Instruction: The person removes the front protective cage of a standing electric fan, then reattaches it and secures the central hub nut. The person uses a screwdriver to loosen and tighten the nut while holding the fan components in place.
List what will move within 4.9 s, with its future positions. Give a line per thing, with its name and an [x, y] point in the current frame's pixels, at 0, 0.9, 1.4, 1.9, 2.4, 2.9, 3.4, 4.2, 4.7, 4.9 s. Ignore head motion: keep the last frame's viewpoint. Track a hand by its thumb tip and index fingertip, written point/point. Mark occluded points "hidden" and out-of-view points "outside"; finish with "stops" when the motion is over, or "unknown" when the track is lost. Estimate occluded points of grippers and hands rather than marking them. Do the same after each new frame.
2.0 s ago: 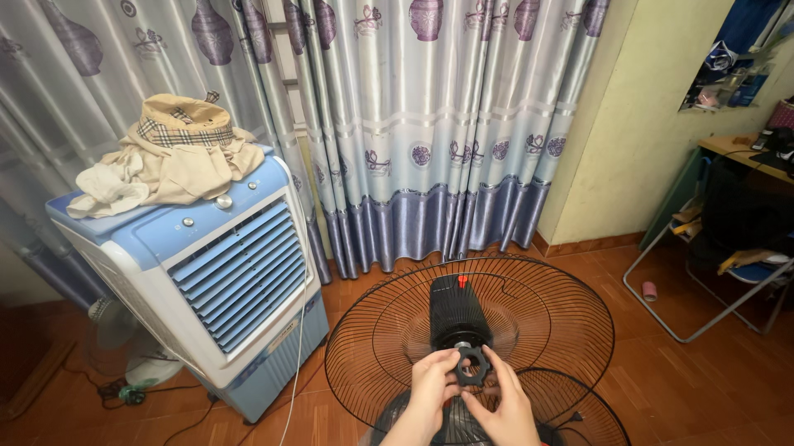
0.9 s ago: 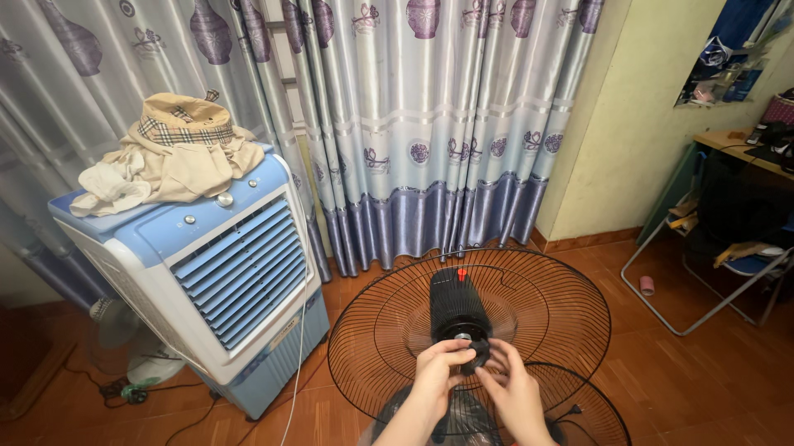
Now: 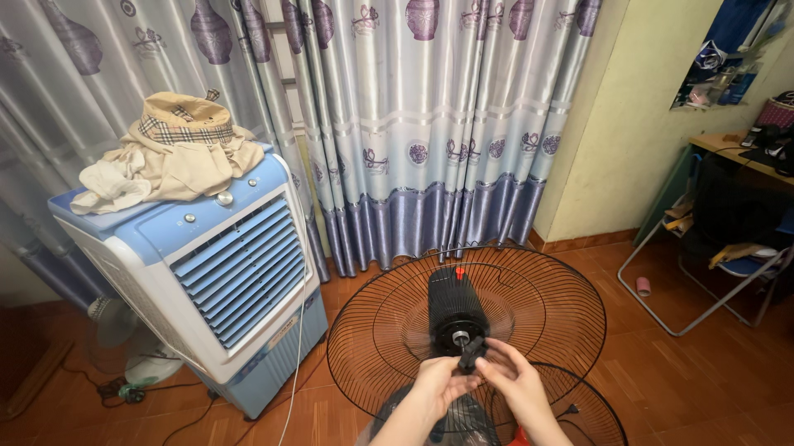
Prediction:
black plastic hub nut: [471, 356] [477, 386] [466, 345] [464, 340] [464, 337] [459, 339] stops
left hand: [462, 356]/[470, 362] [395, 337]/[445, 350] [452, 371]/[451, 377] [474, 366]/[474, 378] [467, 363]/[473, 370] [457, 360]/[466, 368] [459, 362]/[465, 371] [464, 359]/[468, 372] stops
right hand: [482, 361]/[485, 342] [468, 380]/[483, 385] [457, 342]/[472, 349] [454, 334]/[465, 354] [453, 330]/[472, 357] [451, 330]/[468, 363] [456, 329]/[463, 363] [461, 331]/[466, 362] [476, 340]/[458, 361] [475, 325]/[475, 353]

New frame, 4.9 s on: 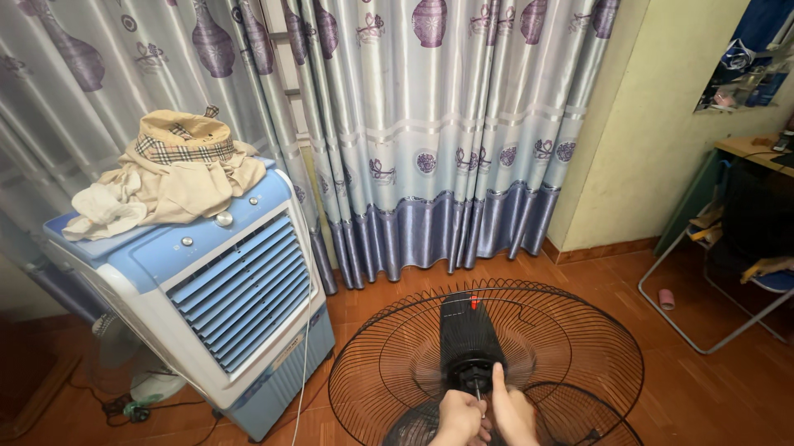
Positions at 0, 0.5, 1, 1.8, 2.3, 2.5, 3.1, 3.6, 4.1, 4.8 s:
right hand: [494, 363]/[494, 392] [491, 379]/[476, 394] [492, 368]/[477, 398] [497, 377]/[473, 399] [483, 371]/[480, 400] [492, 374]/[479, 398] [490, 374]/[474, 392] [494, 370]/[473, 396] [495, 378]/[471, 398] [484, 370]/[469, 393]

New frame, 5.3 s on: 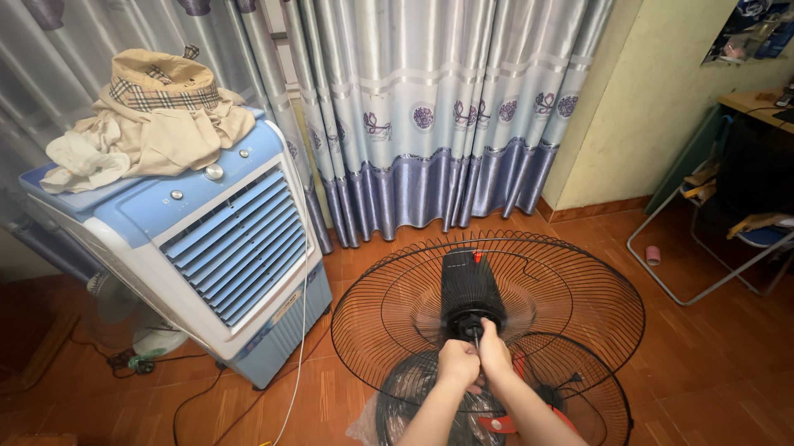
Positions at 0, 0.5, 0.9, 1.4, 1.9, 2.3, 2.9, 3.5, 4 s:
right hand: [488, 317]/[467, 340] [496, 327]/[473, 348] [476, 317]/[477, 352] [495, 324]/[484, 350] [496, 326]/[473, 357] [490, 320]/[472, 351] [500, 332]/[460, 343] [495, 327]/[468, 346] [496, 335]/[456, 343]

